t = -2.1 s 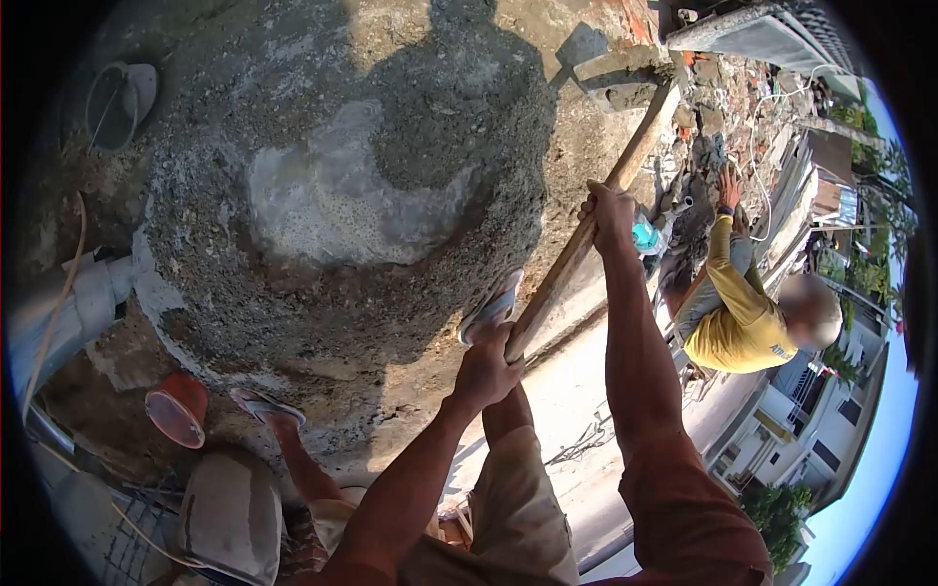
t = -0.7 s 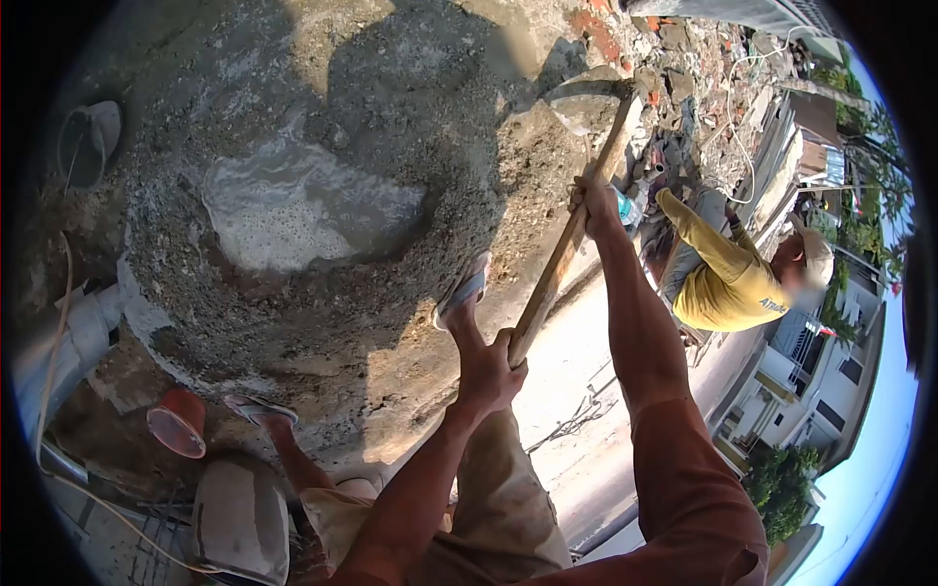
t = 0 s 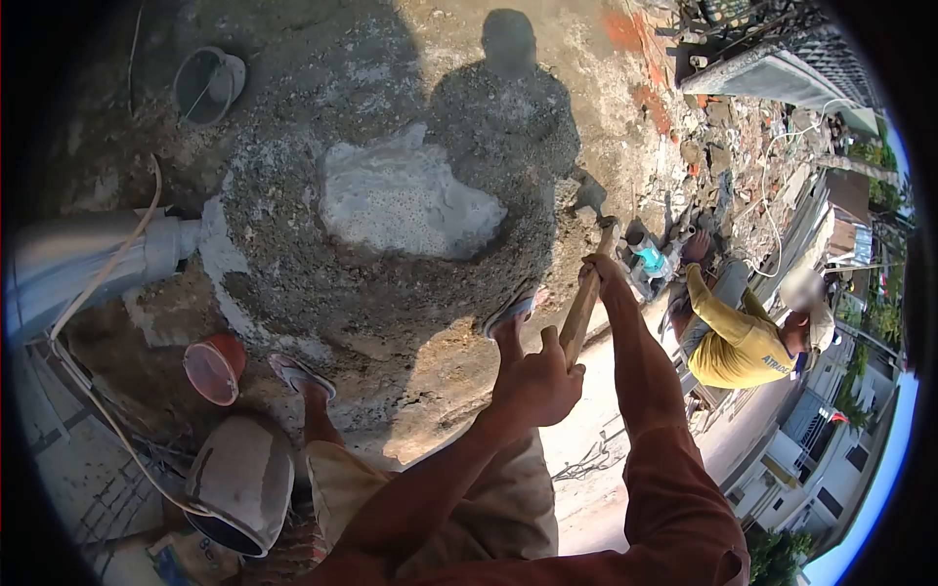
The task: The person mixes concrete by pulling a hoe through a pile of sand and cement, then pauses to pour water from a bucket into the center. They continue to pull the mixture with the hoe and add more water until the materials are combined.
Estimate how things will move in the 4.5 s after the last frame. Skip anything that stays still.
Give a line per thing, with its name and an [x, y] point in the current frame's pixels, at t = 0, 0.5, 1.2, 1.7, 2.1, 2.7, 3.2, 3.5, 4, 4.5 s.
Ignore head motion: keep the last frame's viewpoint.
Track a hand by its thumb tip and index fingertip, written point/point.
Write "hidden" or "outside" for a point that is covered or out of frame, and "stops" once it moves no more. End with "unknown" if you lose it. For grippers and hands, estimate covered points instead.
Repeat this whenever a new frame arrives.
wooden-handled hoe: [589, 289] [491, 239] [531, 268] [587, 315] [498, 332] [581, 308] [519, 350] [516, 346] [458, 363] [572, 344]
left hand: [579, 370]/[544, 333] [455, 451]/[412, 379] [426, 434]/[419, 395] [567, 421]/[540, 395] [392, 475]/[382, 428] [484, 421]/[481, 392] [471, 441]/[445, 409] [437, 470]/[417, 403] [274, 426]/[280, 396] [487, 442]/[480, 419]
right hand: [583, 253]/[590, 257] [499, 177]/[506, 188] [506, 265]/[508, 273] [580, 281]/[581, 286] [501, 295]/[500, 306] [575, 285]/[576, 293] [529, 310]/[529, 315] [528, 290]/[529, 297] [435, 334]/[437, 344] [574, 312]/[574, 319]

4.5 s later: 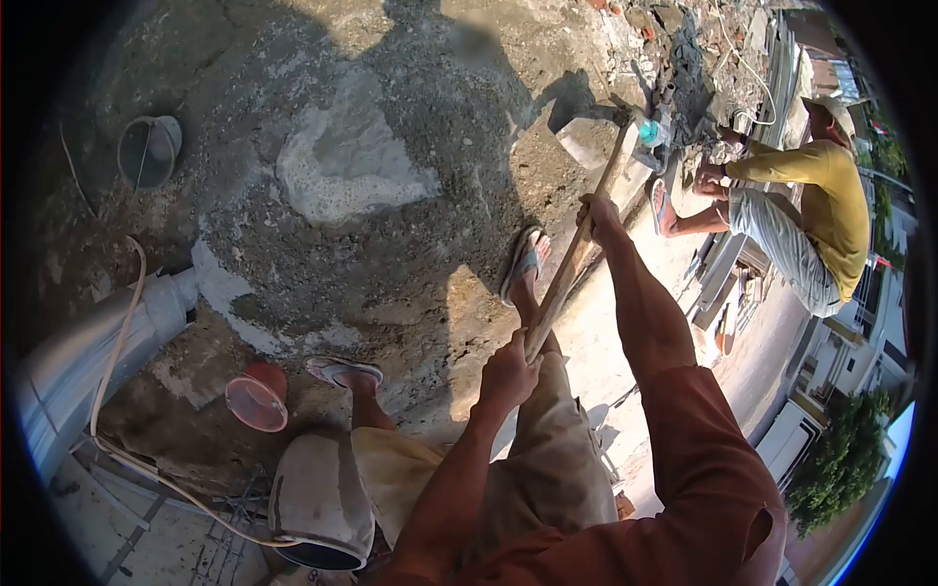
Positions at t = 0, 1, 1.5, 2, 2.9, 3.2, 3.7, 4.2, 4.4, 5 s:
wooden-handled hoe: [589, 223] [428, 313] [530, 272] [518, 311] [423, 243] [343, 260] [255, 220] [296, 161] [305, 115] [477, 67]
left hand: [536, 359]/[521, 336] [311, 481]/[303, 450] [489, 448]/[458, 417] [559, 484]/[526, 398] [365, 452]/[351, 430] [376, 469]/[355, 449] [343, 339]/[323, 331] [369, 335]/[350, 319] [346, 251]/[329, 238] [493, 231]/[487, 214]
right hand: [581, 194]/[583, 201] [404, 302]/[409, 308] [515, 249]/[519, 256] [493, 254]/[506, 260] [386, 247]/[393, 253] [315, 268]/[325, 269] [248, 211]/[253, 212] [277, 167]/[288, 160] [295, 104]/[304, 105] [462, 73]/[481, 63]

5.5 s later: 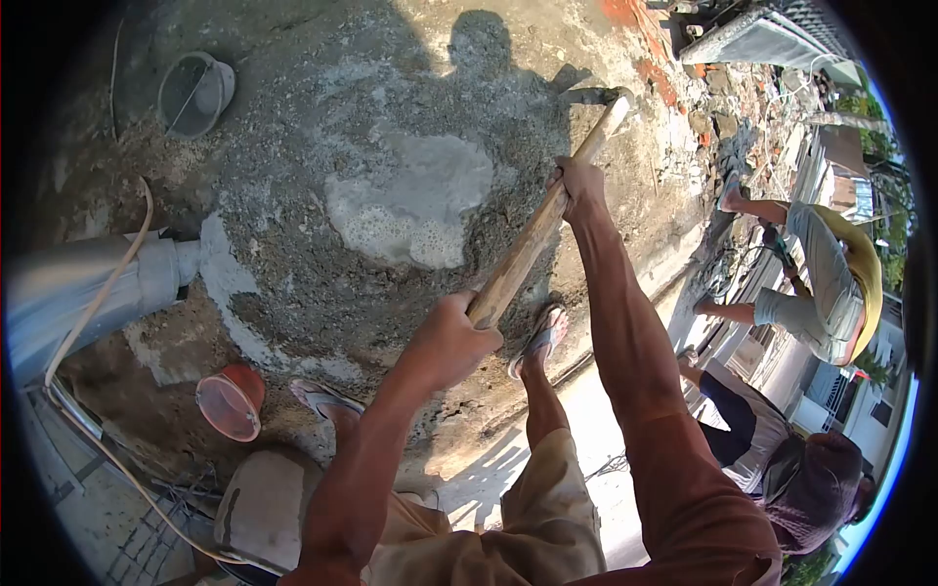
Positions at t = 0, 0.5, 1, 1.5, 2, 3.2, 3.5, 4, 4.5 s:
wooden-handled hoe: [557, 202] [597, 241] [598, 242] [488, 326] [635, 273] [614, 333] [535, 380] [571, 424] [416, 283]
left hand: [498, 342]/[483, 316] [488, 403]/[479, 375] [546, 344]/[522, 318] [318, 478]/[313, 447] [590, 388]/[570, 367] [552, 468]/[531, 445] [493, 538]/[458, 511] outside [326, 471]/[322, 442]
right hand: [556, 154]/[561, 163] [575, 231]/[582, 237] [604, 199]/[606, 204] [480, 295]/[484, 305] [629, 235]/[632, 241] [612, 291]/[613, 294] [528, 340]/[530, 344] [548, 312]/[559, 320] [390, 258]/[394, 269]

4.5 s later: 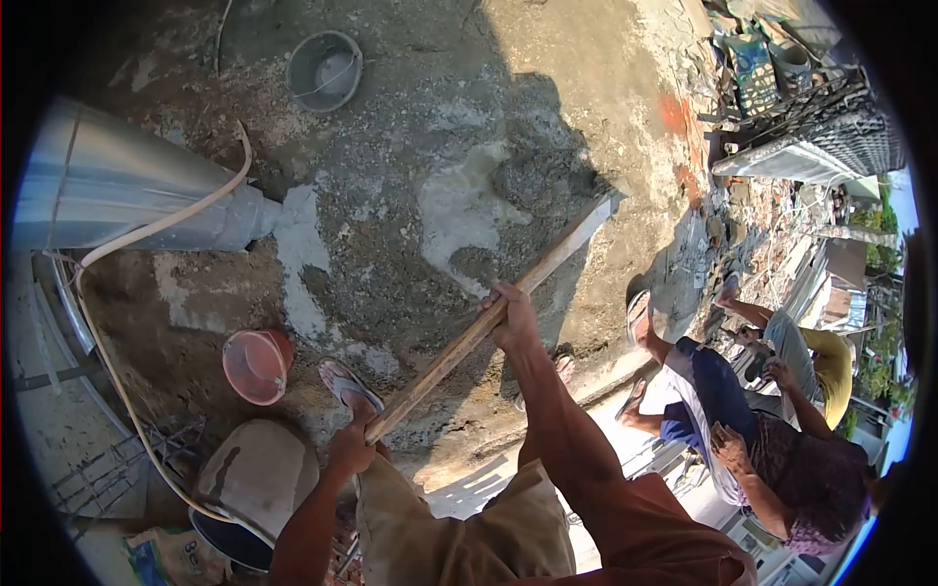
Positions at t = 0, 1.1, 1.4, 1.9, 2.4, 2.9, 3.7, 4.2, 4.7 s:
wooden-handled hoe: [510, 300] [457, 225] [419, 230] [454, 279] [485, 329] [544, 393] [521, 389] [636, 383] [567, 373]
left hand: [372, 440]/[373, 413] [420, 381]/[408, 362] [434, 358]/[417, 346] [483, 464]/[464, 451] [535, 517]/[515, 507] outside/[361, 582] [629, 355]/[622, 358] [797, 245]/[782, 254] [676, 340]/[672, 342]
right hand: [500, 277]/[501, 285] [445, 208]/[453, 211] [409, 196]/[414, 201] [427, 297]/[439, 285] [479, 364]/[483, 349] [550, 328]/[548, 338] [494, 386]/[496, 391] [574, 384]/[569, 383] [530, 393]/[530, 393]

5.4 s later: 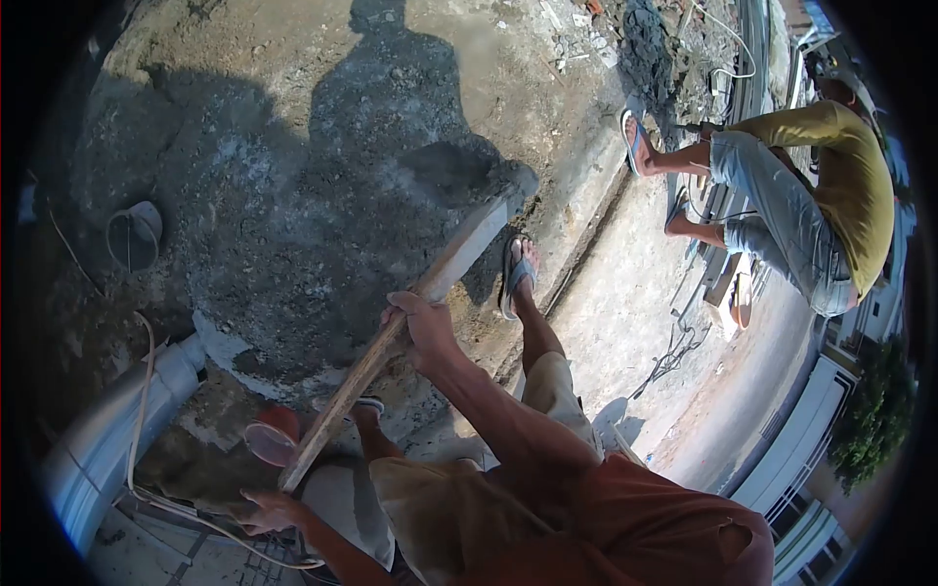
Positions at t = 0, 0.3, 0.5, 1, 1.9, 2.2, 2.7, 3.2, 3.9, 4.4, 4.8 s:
wooden-handled hoe: [418, 300] [561, 216] [571, 230] [478, 344] [449, 343] [497, 360] [485, 288] [332, 54] [364, 209] [368, 45] [312, 227]
left hand: [241, 488]/[239, 498] [525, 366]/[505, 355] [559, 376]/[537, 370] [435, 471]/[398, 425] [327, 570]/[325, 559] outside outside/[334, 569] [362, 232]/[341, 234] [456, 472]/[435, 462] [289, 128]/[285, 118] [276, 442]/[263, 421]
right hand: [399, 288]/[402, 291] [558, 159]/[560, 163] [558, 179]/[560, 184] [482, 282]/[485, 286] [424, 317]/[435, 321] [474, 318]/[486, 314] [447, 183]/[459, 189] [282, 9]/[287, 13] [318, 246]/[340, 241] [347, 23]/[350, 24] [282, 210]/[291, 214]

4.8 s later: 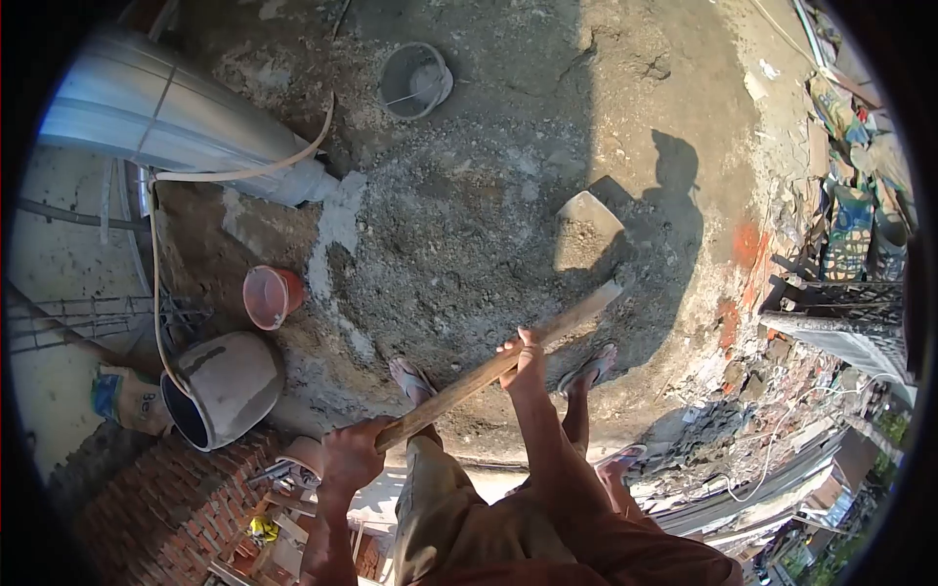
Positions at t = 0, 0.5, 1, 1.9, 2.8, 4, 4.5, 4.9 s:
wooden-handled hoe: [520, 353] [563, 371] [584, 251] [555, 259] stops
red plastic bucket: [271, 296] [271, 296] [271, 296] [271, 296] [271, 296] [427, 350] [445, 372] [459, 388]
left hand: [388, 438]/[395, 421] [415, 479]/[409, 460] [538, 387]/[521, 366] [352, 502]/[364, 497] [292, 457]/[271, 446] [314, 427]/[295, 407] unknown
right hand: [526, 325]/[525, 334] [542, 348]/[544, 359] [565, 218]/[570, 226] [532, 423]/[532, 418] [290, 342]/[301, 342] [438, 373]/[448, 368] unknown

